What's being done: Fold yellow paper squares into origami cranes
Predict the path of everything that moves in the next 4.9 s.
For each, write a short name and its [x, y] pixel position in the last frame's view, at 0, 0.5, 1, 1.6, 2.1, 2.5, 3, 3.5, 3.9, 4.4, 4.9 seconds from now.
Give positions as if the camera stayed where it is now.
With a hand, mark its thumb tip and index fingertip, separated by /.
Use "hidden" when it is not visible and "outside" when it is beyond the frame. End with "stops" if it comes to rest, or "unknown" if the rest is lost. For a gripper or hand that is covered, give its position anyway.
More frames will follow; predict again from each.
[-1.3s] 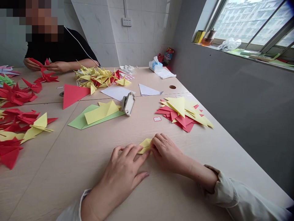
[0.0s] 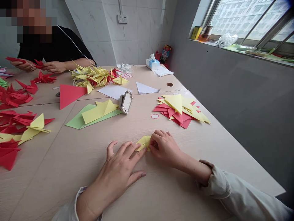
yellow origami paper: [144, 142] [148, 143] [145, 152] [142, 150] [141, 151] [141, 150] [145, 146] [144, 147] [142, 146] [144, 145] [136, 147]
left hand: [145, 168]/[148, 150] [145, 165]/[147, 151] [141, 152]/[147, 146] [134, 156]/[145, 161] [132, 154]/[141, 154] [136, 158]/[143, 162] [134, 160]/[148, 159] [133, 159]/[147, 159] [132, 161]/[149, 155] [133, 156]/[149, 152] [129, 148]/[134, 148]
right hand: [153, 144]/[154, 146] [165, 136]/[162, 137] [152, 154]/[147, 155] [149, 150]/[147, 151] [149, 147]/[149, 150] [149, 147]/[150, 150] [157, 139]/[153, 140] [152, 146]/[151, 148] [151, 147]/[150, 148] [152, 146]/[147, 137] [144, 151]/[140, 146]

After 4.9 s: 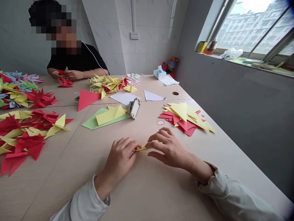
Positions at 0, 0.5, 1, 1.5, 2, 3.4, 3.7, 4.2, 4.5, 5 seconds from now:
yellow origami paper: [142, 149] [145, 149] [144, 149] [146, 149] [147, 148] [142, 154] [142, 155] [142, 155] [143, 153] [143, 152]
left hand: [136, 149]/[141, 150] [138, 155]/[144, 158] [139, 154]/[145, 157] [138, 156]/[147, 158] [140, 155]/[146, 158] [142, 156]/[148, 151] [141, 157]/[146, 152] [141, 156]/[146, 152] [139, 158]/[145, 158] [139, 158]/[144, 161]
right hand: [150, 153]/[147, 148] [151, 153]/[148, 155] [150, 150]/[152, 154] [156, 148]/[152, 148] [161, 145]/[151, 147] [148, 152]/[148, 154] [150, 153]/[147, 155] [148, 153]/[150, 156] stops

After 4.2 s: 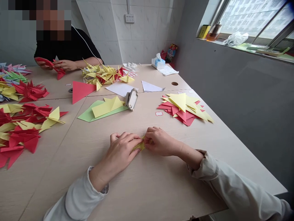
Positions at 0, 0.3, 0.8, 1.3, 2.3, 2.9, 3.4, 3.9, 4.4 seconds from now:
yellow origami paper: [141, 145] [142, 143] [142, 142] [141, 143] [140, 138] [151, 132] [150, 137] [152, 140] [148, 138]
left hand: [140, 146]/[145, 143] [138, 148]/[144, 148] [138, 148]/[143, 151] [137, 148]/[143, 151] [133, 136]/[134, 133] [147, 134]/[147, 137] [147, 138]/[146, 134] [145, 142]/[151, 143] [147, 138]/[145, 140]
right hand: [147, 143]/[149, 146] [147, 143]/[148, 145] [147, 142]/[149, 144] [147, 142]/[149, 144] [150, 138]/[149, 142] [158, 129]/[157, 135] [155, 136]/[150, 134] [158, 135]/[154, 140] [154, 138]/[150, 133]

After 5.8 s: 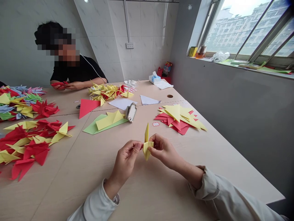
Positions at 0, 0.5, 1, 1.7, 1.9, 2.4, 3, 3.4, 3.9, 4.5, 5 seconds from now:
yellow origami paper: [147, 146] [143, 145] [145, 142] [144, 146] [145, 143] [146, 148] [147, 152] [145, 150] [145, 151] [145, 156] [147, 147]
left hand: [142, 145]/[144, 146] [146, 148]/[146, 147] [152, 155]/[151, 156] [142, 146]/[142, 147] [145, 149]/[144, 149] [143, 147]/[142, 147] [141, 149]/[146, 147] [143, 147]/[142, 143] [143, 147]/[144, 147] [144, 148]/[144, 150] [149, 152]/[148, 152]
right hand: [147, 148]/[151, 146] [148, 145]/[147, 142] [150, 142]/[152, 145] [152, 140]/[148, 137] [145, 153]/[151, 151] [149, 146]/[148, 146] [152, 144]/[151, 150] [148, 146]/[148, 148] [148, 147]/[148, 148] [147, 149]/[149, 153] [151, 142]/[151, 148]

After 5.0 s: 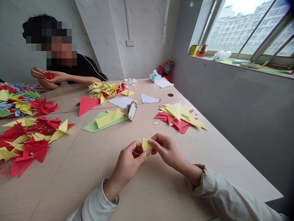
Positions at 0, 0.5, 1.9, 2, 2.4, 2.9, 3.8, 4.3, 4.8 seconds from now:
yellow origami paper: [147, 145] [148, 145] [147, 155] [147, 154] [143, 155] [149, 144] [149, 146] [146, 147] [146, 148]
left hand: [149, 151]/[148, 150] [148, 152]/[147, 153] [145, 146]/[147, 150] [144, 145]/[145, 150] [142, 144]/[142, 151] [147, 150]/[146, 141] [144, 148]/[146, 144] [142, 146]/[143, 147] [144, 146]/[143, 146]
right hand: [151, 140]/[151, 146] [148, 145]/[151, 146] [148, 147]/[149, 151] [149, 145]/[147, 148] [149, 151]/[145, 151] [152, 138]/[150, 141] [152, 139]/[152, 144] [150, 140]/[149, 143] [149, 143]/[149, 144]

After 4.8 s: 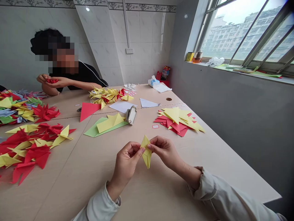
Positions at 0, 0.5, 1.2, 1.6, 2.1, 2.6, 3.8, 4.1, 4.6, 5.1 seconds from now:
yellow origami paper: [147, 151] [147, 149] [147, 150] [143, 158] [144, 153] [147, 152] [149, 148] [147, 154] [149, 166] [150, 165]
left hand: [145, 149]/[143, 149] [143, 148]/[142, 147] [144, 149]/[143, 149] [147, 156]/[147, 146] [143, 151]/[144, 149] [145, 154]/[147, 152] [148, 155]/[149, 142] [145, 149]/[150, 146] [154, 160]/[154, 164] [154, 158]/[157, 165]
right hand: [149, 145]/[149, 147] [150, 144]/[151, 148] [150, 144]/[151, 148] [147, 154]/[145, 152] [151, 155]/[146, 152] [152, 144]/[152, 146] [152, 141]/[153, 143] [148, 149]/[146, 139] [148, 149]/[149, 155] [155, 138]/[152, 148]

